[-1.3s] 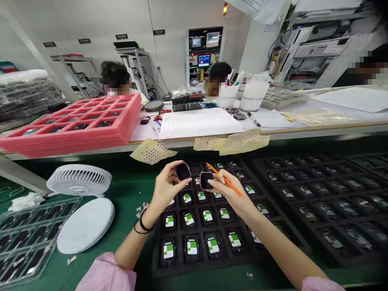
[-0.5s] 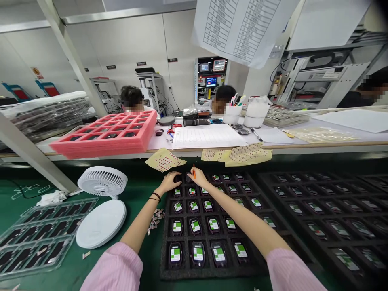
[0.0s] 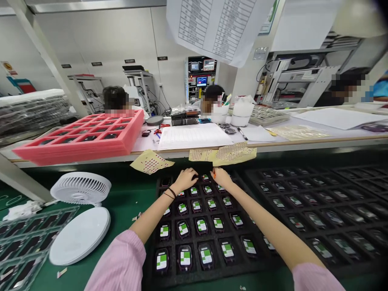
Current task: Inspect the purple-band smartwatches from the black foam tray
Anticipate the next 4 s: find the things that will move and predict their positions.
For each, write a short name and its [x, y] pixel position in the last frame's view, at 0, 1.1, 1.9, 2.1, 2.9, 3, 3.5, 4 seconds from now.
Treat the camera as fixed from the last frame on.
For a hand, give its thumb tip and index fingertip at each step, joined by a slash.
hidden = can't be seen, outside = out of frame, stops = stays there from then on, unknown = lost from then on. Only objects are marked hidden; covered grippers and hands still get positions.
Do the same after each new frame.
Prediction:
purple smartwatch: [205, 177] [198, 182] [191, 184] [191, 184] [193, 184] [192, 184] [189, 180] [189, 181]
left hand: [197, 179]/[197, 176] [201, 184]/[198, 177] [196, 184]/[192, 179] [195, 182]/[192, 178] [195, 191]/[196, 178] [192, 193]/[196, 177] [193, 185]/[189, 175] [191, 179]/[189, 175]
right hand: [209, 173]/[211, 172] [211, 173]/[211, 174] [209, 178]/[207, 175] [208, 181]/[207, 176] [211, 176]/[208, 176] [211, 177]/[208, 176] [209, 181]/[207, 176] [208, 184]/[206, 176]

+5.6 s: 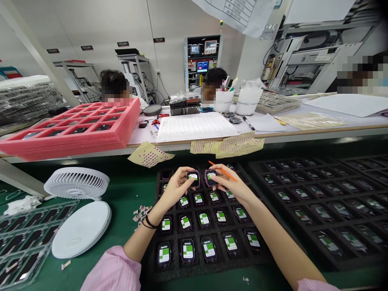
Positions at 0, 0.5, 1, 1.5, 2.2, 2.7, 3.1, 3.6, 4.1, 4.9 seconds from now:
right hand: [211, 175]/[210, 171] [211, 177]/[210, 169] [213, 171]/[213, 173] [210, 181]/[211, 170] [213, 172]/[209, 171] [210, 181]/[211, 170] [211, 174]/[210, 172] [212, 177]/[209, 169] [211, 180]/[210, 169] [206, 185]/[206, 173]

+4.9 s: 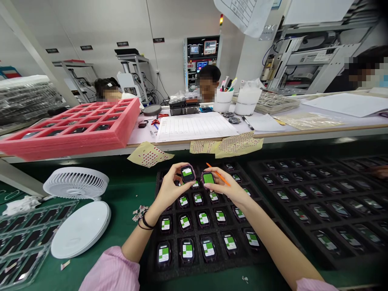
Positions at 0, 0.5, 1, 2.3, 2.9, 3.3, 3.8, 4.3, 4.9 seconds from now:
purple smartwatch: [187, 174] [197, 187] [199, 189] stops
purple smartwatch: [208, 179] [204, 186] [205, 188] [205, 186] stops
orange plastic pry stick: [219, 175] [216, 180] [215, 183] [251, 191] [248, 191] [245, 194] [244, 195] [243, 195] [247, 192]
left hand: [194, 181]/[189, 166] [201, 193]/[204, 177] [200, 195]/[206, 178] [198, 195]/[203, 176] stops
right hand: [205, 184]/[205, 173] [205, 181]/[200, 175] [204, 190]/[198, 179] [254, 181]/[231, 193] [246, 180]/[225, 192] [245, 183]/[224, 195] [240, 185]/[220, 195] [239, 186]/[219, 195] [243, 182]/[222, 192]

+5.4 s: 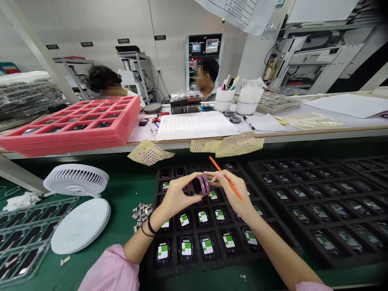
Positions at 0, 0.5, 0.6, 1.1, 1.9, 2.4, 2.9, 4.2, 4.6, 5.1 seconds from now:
purple smartwatch: [201, 185] [192, 177] [192, 177] [194, 180] [192, 182] [191, 177] [197, 182] [194, 185] [141, 188] [139, 190]
purple smartwatch: [206, 184] [197, 176] [198, 176] [200, 178] [198, 180] [197, 175] [202, 180] [200, 182] [204, 183] [205, 184]
orange plastic pry stick: [226, 178] [222, 181] [224, 184] [224, 191] [223, 198] [238, 189] [244, 196] [217, 181] [221, 180] [223, 181]
left hand: [201, 193]/[204, 174] [202, 184]/[198, 170] [202, 185]/[198, 171] [205, 186]/[205, 179] [203, 187]/[207, 183] [200, 187]/[194, 167] [200, 189]/[200, 172] [203, 193]/[200, 175] [146, 193]/[141, 186] [145, 191]/[141, 186]
right hand: [218, 174]/[212, 181] [204, 186]/[221, 193] [208, 184]/[222, 198] [209, 187]/[208, 200] [209, 196]/[216, 216] [245, 188]/[227, 178] [239, 184]/[225, 197] [205, 181]/[218, 184] [205, 183]/[220, 183] [206, 182]/[222, 186]

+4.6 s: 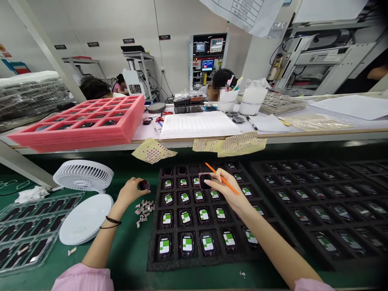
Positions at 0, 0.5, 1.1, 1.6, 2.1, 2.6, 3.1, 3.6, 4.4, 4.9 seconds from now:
purple smartwatch: [206, 181] [206, 183] [196, 168] [193, 170] [193, 170] [193, 170] hidden hidden hidden hidden
purple smartwatch: [168, 184] [168, 184] [168, 184] [168, 184] [167, 185] [165, 181] [187, 182] [191, 182] stops
purple smartwatch: [232, 166] [232, 166] [232, 166] [230, 165] [230, 165] [233, 160] [220, 175] [207, 174] [207, 176] [207, 177]
orange plastic pry stick: [222, 179] [225, 180] [203, 164] [227, 159] [228, 162] [230, 166] [232, 171] hidden hidden hidden
left hand: [149, 190]/[144, 183] [148, 189]/[143, 184] [158, 189]/[156, 183] [165, 186]/[167, 184] [167, 190]/[169, 181] [168, 187]/[165, 178] [192, 184]/[193, 174] [195, 178]/[198, 174] [193, 176]/[197, 173] [192, 177]/[196, 170]
right hand: [206, 181]/[221, 182] [208, 180]/[223, 184] [194, 159]/[193, 155] [220, 161]/[221, 159] [228, 161]/[229, 159] [229, 156]/[228, 156] [220, 179]/[219, 172] [208, 173]/[207, 169] [209, 175]/[207, 171] [208, 175]/[208, 172]

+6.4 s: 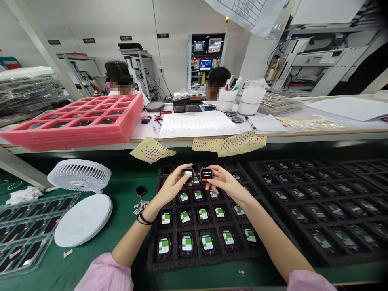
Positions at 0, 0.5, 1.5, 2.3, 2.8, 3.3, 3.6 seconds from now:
right hand: [207, 178]/[207, 171] [208, 176]/[208, 170] [209, 172]/[208, 171] [209, 174]/[208, 169] [210, 171]/[209, 171] [208, 179]/[208, 169] [208, 177]/[209, 170]

